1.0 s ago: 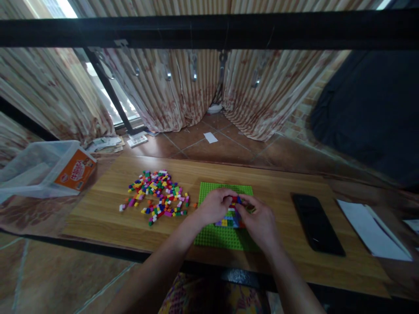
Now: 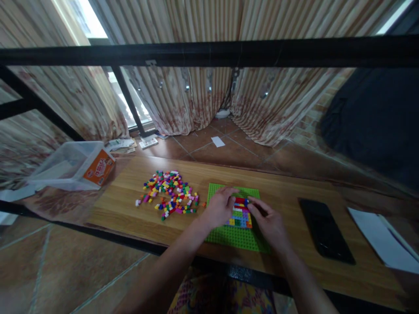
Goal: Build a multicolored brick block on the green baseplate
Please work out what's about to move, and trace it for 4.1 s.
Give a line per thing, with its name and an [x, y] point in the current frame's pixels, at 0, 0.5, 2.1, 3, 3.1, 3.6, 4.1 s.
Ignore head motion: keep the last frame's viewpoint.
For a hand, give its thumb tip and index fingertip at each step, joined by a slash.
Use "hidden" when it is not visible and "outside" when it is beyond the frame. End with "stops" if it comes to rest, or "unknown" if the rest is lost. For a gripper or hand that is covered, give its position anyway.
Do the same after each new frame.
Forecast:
small purple brick: hidden hidden [220, 262] [245, 201] stops
left hand: [233, 198]/[241, 194] [175, 216]/[180, 212] [224, 262]/[230, 263] [170, 203]/[172, 202] [170, 203]/[172, 202] [172, 204]/[175, 202] [167, 205]/[174, 202]
right hand: [250, 205]/[248, 199] [272, 228]/[269, 225] [224, 267]/[222, 261] [251, 204]/[248, 202] [252, 202]/[249, 202] [248, 198]/[246, 198] [249, 200]/[248, 199]

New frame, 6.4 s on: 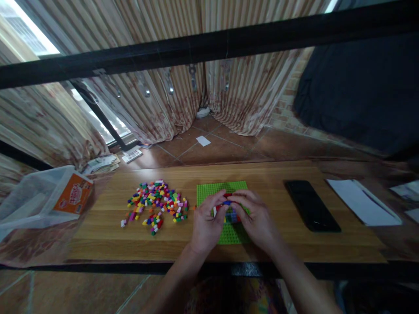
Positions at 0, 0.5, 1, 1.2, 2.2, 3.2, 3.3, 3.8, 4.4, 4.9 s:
left hand: [227, 206]/[227, 192] [217, 193]/[220, 185] [223, 194]/[228, 189] [223, 193]/[228, 189] [226, 196]/[230, 192] [166, 235]/[172, 228] [167, 229]/[175, 220] [171, 225]/[178, 219] [139, 209]/[143, 206] [192, 217]/[197, 212]
right hand: [234, 204]/[227, 200] [232, 196]/[228, 196] [234, 194]/[235, 189] [236, 192]/[236, 188] [229, 192]/[227, 192] [262, 217]/[258, 212] [261, 217]/[258, 213] [259, 217]/[259, 214] [258, 218]/[259, 215] [255, 217]/[254, 214]

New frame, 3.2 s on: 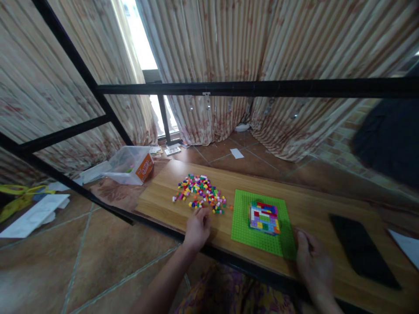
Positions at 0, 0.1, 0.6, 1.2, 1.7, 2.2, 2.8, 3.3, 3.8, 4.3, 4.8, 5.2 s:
left hand: [208, 218]/[213, 215] [208, 214]/[215, 209] [211, 212]/[217, 210] [187, 191]/[190, 190] [234, 211]/[239, 208] [254, 205]/[261, 201] [263, 204]/[266, 208] [261, 206]/[266, 209] [260, 209]/[265, 209] [258, 209]/[264, 206] [195, 206]/[198, 201] [181, 203]/[185, 198]
right hand: [301, 235]/[294, 232] [300, 235]/[294, 232] [296, 236]/[294, 234] [294, 237]/[294, 236] [293, 234]/[290, 231] [294, 232]/[288, 229] [295, 232]/[288, 229] [295, 232]/[289, 229] [295, 232]/[288, 229] [293, 233]/[287, 230] [292, 235]/[289, 232] [292, 237]/[290, 234]

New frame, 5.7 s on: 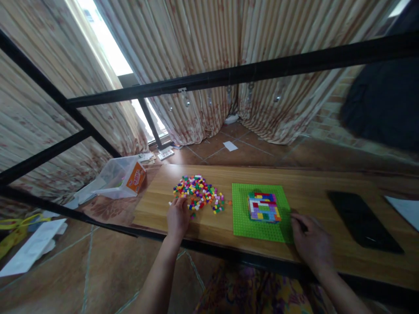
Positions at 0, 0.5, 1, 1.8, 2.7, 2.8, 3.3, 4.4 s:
orange-yellow brick: hidden [250, 192] [255, 192] [262, 192] hidden hidden hidden [260, 195]
left hand: [188, 201]/[191, 200] [248, 195]/[253, 193] [255, 196]/[258, 198] [258, 195]/[259, 198] [254, 205]/[260, 196] [255, 204]/[260, 196] [256, 206]/[258, 197] [187, 202]/[188, 201]

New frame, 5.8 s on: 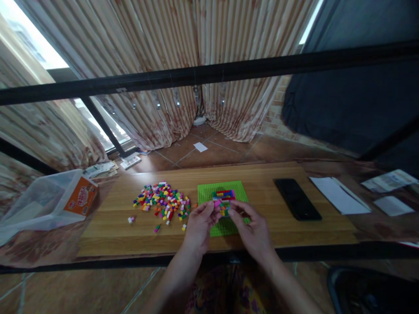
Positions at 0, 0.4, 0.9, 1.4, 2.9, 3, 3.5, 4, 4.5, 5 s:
light pink brick: [217, 203] [226, 211] [228, 221] [236, 205] hidden hidden hidden hidden hidden hidden
small magenta brick: hidden hidden hidden [212, 214] [217, 217] [218, 219] [215, 219] [209, 221] [206, 220] [209, 204]
left hand: [217, 203]/[217, 206] [230, 214]/[229, 215] [230, 219]/[229, 230] [212, 210]/[213, 219] [220, 219]/[222, 222] [222, 221]/[224, 223] [217, 219]/[219, 219] [210, 222]/[214, 220] [206, 222]/[209, 220] [211, 207]/[214, 208]
right hand: [234, 211]/[232, 205] [229, 218]/[226, 213] [231, 227]/[227, 219] [237, 207]/[234, 204] [226, 220]/[222, 215] [222, 225]/[219, 219] [217, 226]/[215, 222] [227, 198]/[225, 198] [226, 196]/[230, 192] [226, 196]/[230, 189]

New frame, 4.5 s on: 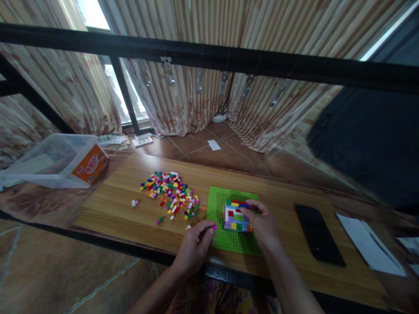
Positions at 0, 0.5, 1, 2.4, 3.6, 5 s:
small magenta brick: [215, 227] [223, 211] [237, 207] hidden hidden hidden
left hand: [215, 229]/[218, 227] [225, 215]/[227, 216] [236, 206]/[239, 207] [181, 239]/[184, 229] [186, 224]/[194, 215] [231, 206]/[235, 208]
right hand: [241, 207]/[245, 203] [241, 207]/[246, 200] [259, 213]/[260, 206] [271, 237]/[268, 233] [267, 241]/[264, 237] [266, 239]/[262, 236]

